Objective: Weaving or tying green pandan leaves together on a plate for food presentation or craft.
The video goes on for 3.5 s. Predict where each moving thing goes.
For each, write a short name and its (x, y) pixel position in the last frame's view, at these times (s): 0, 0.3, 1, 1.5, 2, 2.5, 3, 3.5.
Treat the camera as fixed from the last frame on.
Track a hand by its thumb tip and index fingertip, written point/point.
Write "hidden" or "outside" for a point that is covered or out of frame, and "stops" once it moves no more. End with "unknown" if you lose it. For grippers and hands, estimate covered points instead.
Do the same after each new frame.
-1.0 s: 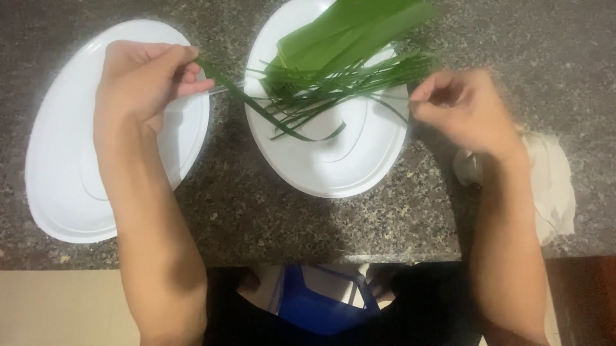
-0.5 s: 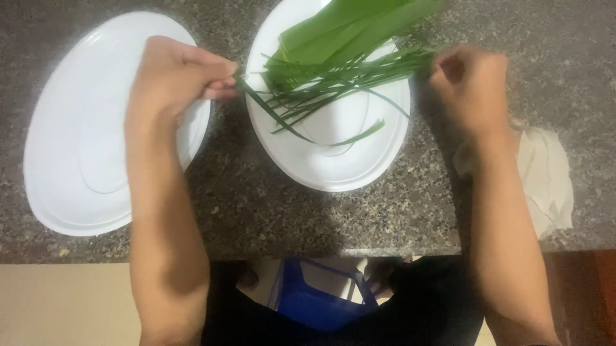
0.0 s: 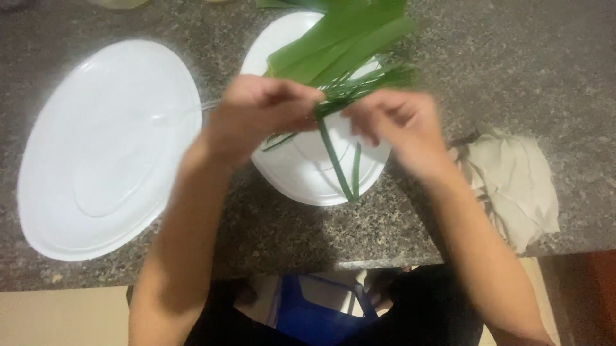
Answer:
long green pandan leaf strip: (339, 173) (334, 178) (341, 187) stops
left hand: (311, 107)/(321, 104) (331, 115)/(338, 105) (338, 124)/(344, 116) (338, 123)/(339, 125) (339, 120)/(337, 130) (343, 116)/(338, 127) (341, 115)/(343, 121) (342, 114)/(345, 120)
right hand: (356, 112)/(349, 124) (349, 121)/(342, 133) (350, 127)/(342, 136) (344, 121)/(341, 135) (355, 127)/(347, 135) (351, 123)/(348, 132) (353, 121)/(347, 135) (353, 124)/(348, 137)

